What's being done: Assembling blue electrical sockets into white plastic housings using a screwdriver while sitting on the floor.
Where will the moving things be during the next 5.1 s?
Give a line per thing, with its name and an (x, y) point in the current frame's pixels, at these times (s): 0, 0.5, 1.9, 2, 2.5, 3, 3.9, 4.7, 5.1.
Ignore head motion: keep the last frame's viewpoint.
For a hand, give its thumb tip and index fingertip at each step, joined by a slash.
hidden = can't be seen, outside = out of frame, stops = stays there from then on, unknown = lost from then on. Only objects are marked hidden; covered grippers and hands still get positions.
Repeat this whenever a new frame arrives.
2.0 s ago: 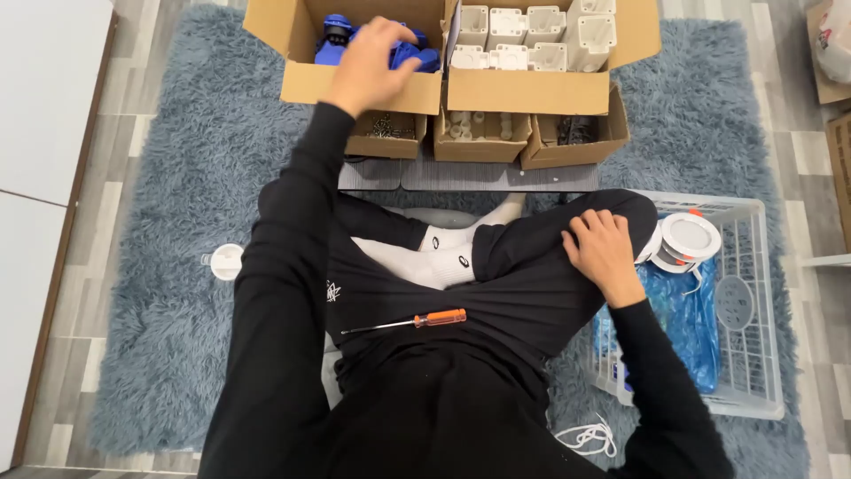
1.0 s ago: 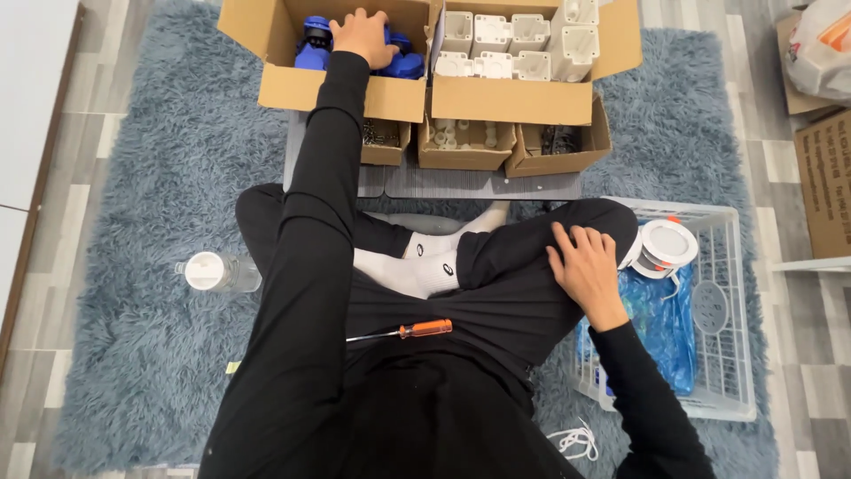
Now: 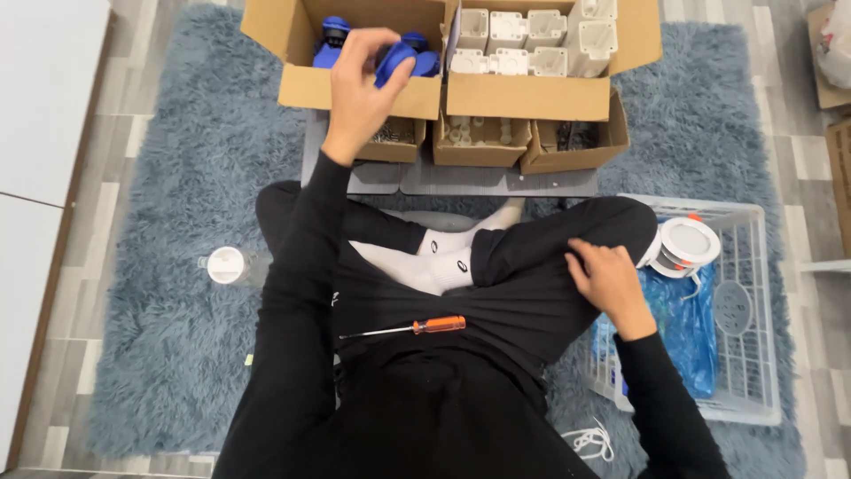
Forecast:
blue electrical socket: (395, 63) (459, 200) (457, 198) (456, 198) (454, 193) (454, 185) (454, 185) (454, 185) (462, 189)
black rubber gasket: hidden hidden hidden hidden (554, 139) (497, 206) (472, 210) (471, 201) (464, 185)
left hand: (407, 66)/(397, 45) (457, 212)/(471, 179) (471, 214)/(463, 182) (471, 214)/(463, 182) (470, 211)/(459, 174) (471, 219)/(483, 217) (458, 209)/(460, 209) (456, 203)/(460, 202) (451, 189)/(455, 189)
right hand: (573, 256)/(573, 241) (576, 138)/(575, 153) (541, 146)/(537, 138) (543, 146)/(535, 135) (569, 138)/(556, 128) (502, 196)/(498, 178) (484, 213)/(484, 210) (483, 203)/(480, 201) (477, 190)/(474, 188)

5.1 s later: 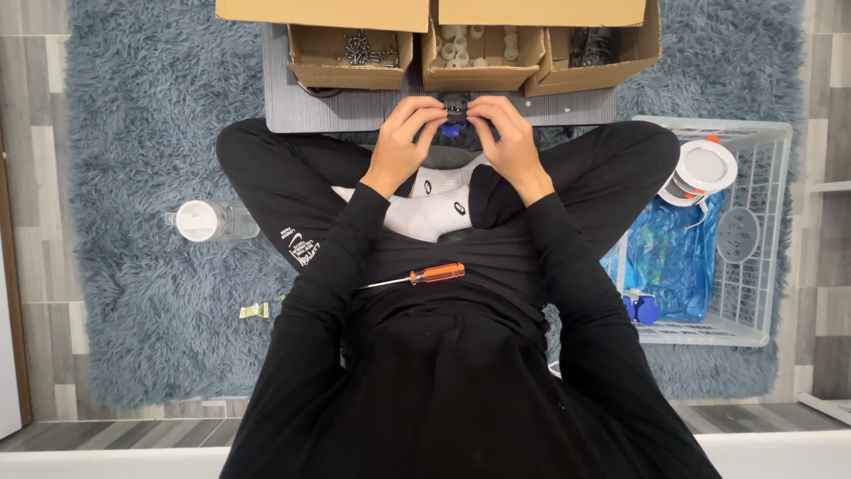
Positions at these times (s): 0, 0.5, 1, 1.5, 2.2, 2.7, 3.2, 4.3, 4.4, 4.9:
blue electrical socket: (453, 114) (452, 119) (454, 120) (454, 116) (450, 124) (452, 127) (452, 138) (437, 166) (431, 164) (426, 159)
black rubber gasket: (455, 109) (453, 111) (454, 113) (454, 115) (450, 123) (452, 127) (453, 141) (436, 165) (429, 163) (424, 158)
white plastic housing: outside outside outside outside hidden hidden hidden outside outside (530, 139)
left hand: (440, 115)/(445, 114) (438, 116)/(445, 118) (440, 120)/(443, 127) (450, 139)/(443, 123) (460, 153)/(432, 100) (455, 155)/(435, 106) (458, 162)/(439, 116) (440, 199)/(418, 156) (435, 196)/(412, 152) (443, 185)/(426, 134)
right hand: (471, 114)/(468, 112) (468, 118)/(464, 115) (467, 118)/(467, 121) (470, 125)/(467, 126) (470, 138)/(467, 135) (470, 143)/(469, 139) (471, 123)/(470, 120) outside outside (505, 154)/(532, 117)

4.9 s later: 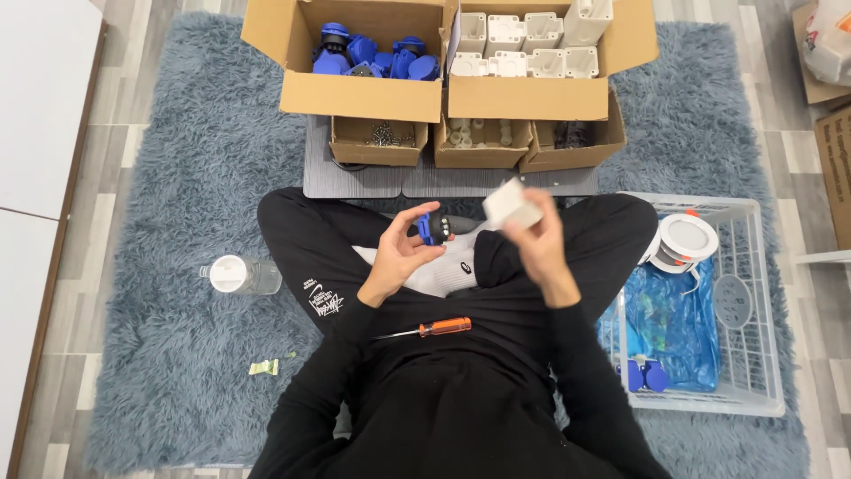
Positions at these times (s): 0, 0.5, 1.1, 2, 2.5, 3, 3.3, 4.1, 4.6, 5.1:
blue electrical socket: (432, 229) (445, 246) (463, 261) (437, 267) (411, 248) (410, 244) (405, 245) (401, 264) (402, 268) (409, 267)
white plastic housing: (511, 206) (472, 252) (476, 263) (455, 271) (431, 247) (432, 243) (427, 245) (425, 262) (425, 266) (431, 264)
left hand: (447, 251)/(433, 209) (454, 265)/(449, 226) (467, 278)/(466, 241) (441, 253)/(448, 225) (411, 236)/(425, 224) (402, 225)/(427, 223) (410, 230)/(425, 220) (400, 247)/(412, 242) (400, 251)/(415, 246) (410, 251)/(422, 246)
right hand: (499, 227)/(520, 198) (454, 276)/(470, 230) (458, 278)/(469, 236) (433, 280)/(442, 240) (400, 424)/(380, 433) (453, 419)/(454, 420) (454, 280)/(438, 279) (455, 135)/(465, 143) (462, 131)/(466, 129) (466, 250)/(463, 231)

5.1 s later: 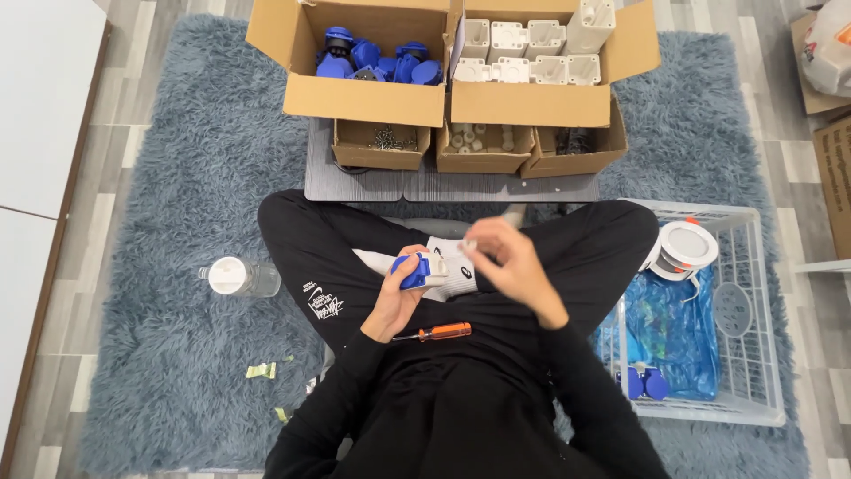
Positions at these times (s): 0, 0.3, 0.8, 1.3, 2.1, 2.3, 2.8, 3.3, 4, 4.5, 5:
blue electrical socket: (411, 271) (420, 275) (428, 280) (444, 289) (471, 318) (470, 329) (451, 232) (456, 200) (455, 189) stops
white plastic housing: (433, 269) (441, 274) (447, 279) (448, 275) (473, 297) (479, 308) (456, 220) (454, 212) (454, 201) stops
small white cable gland: (469, 246) (457, 274) (462, 280) (468, 282) hidden hidden hidden hidden hidden hidden hidden
orange-handled screwdriver: (424, 334) (424, 334) (424, 334) (424, 334) (424, 334) (424, 334) (424, 334) (424, 334) (425, 342) (464, 298) (498, 169)
left hand: (412, 255)/(424, 251) (427, 261)/(434, 254) (443, 270)/(442, 260) (469, 294)/(452, 267) (491, 324)/(491, 286) (487, 328)/(496, 305) (469, 253)/(456, 213) (467, 224)/(454, 186) (470, 211)/(440, 173) (436, 225)/(420, 207) (430, 234)/(424, 224)
right hand: (468, 255)/(465, 236) (452, 285)/(456, 271) (463, 284)/(459, 276) (470, 290)/(469, 286) (489, 272)/(466, 296) (484, 267)/(466, 299) (452, 378)/(454, 389) (445, 428)/(442, 423) (443, 340)/(449, 334) (487, 298)/(477, 290) (515, 174)/(549, 143)

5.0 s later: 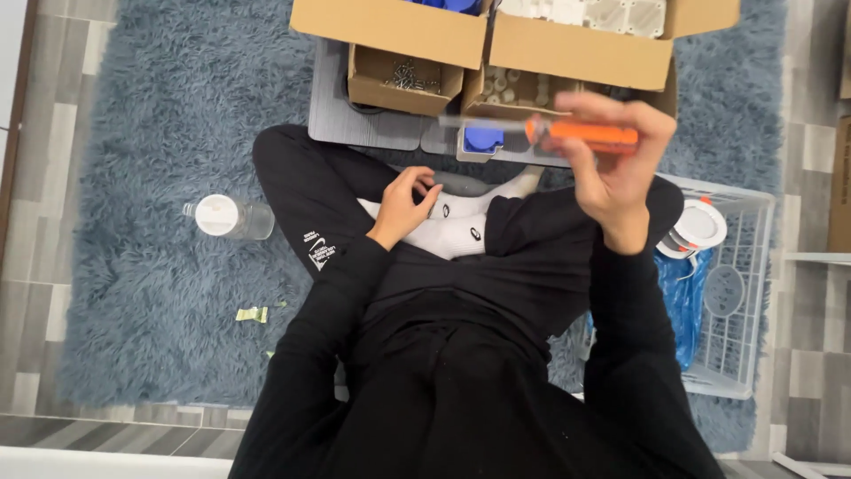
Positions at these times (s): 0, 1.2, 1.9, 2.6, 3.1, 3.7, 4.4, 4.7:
orange-handled screwdriver: (545, 130) (566, 131) (549, 207) (559, 208) (608, 130) (574, 70) (550, 66) (548, 67)
small metal screw: hidden (442, 87) (429, 187) (447, 215) (473, 180) (510, 128) hidden hidden
left hand: (439, 188)/(433, 175) (430, 167)/(430, 147) (425, 192)/(431, 179) (439, 214)/(449, 215) (482, 204)/(488, 180) (491, 158)/(480, 132) stops
right hand: (565, 139)/(616, 108) (598, 146)/(633, 136) (593, 209)/(612, 200) (587, 207)/(621, 176) (636, 114)/(705, 63) (579, 55)/(619, 3) (528, 41)/outside (551, 64)/outside

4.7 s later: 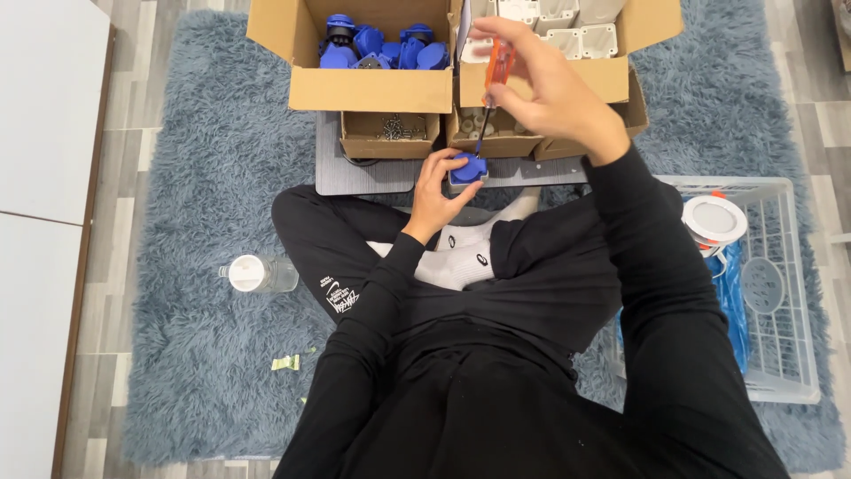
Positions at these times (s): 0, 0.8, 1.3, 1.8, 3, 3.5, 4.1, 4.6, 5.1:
right hand: (498, 90)/(480, 26) (508, 98)/(475, 25) (460, 88)/(470, 33) (475, 100)/(458, 42) (462, 72)/(476, 27) (470, 94)/(464, 46) (504, 98)/(464, 32) (452, 78)/(479, 29) (479, 100)/(466, 42)

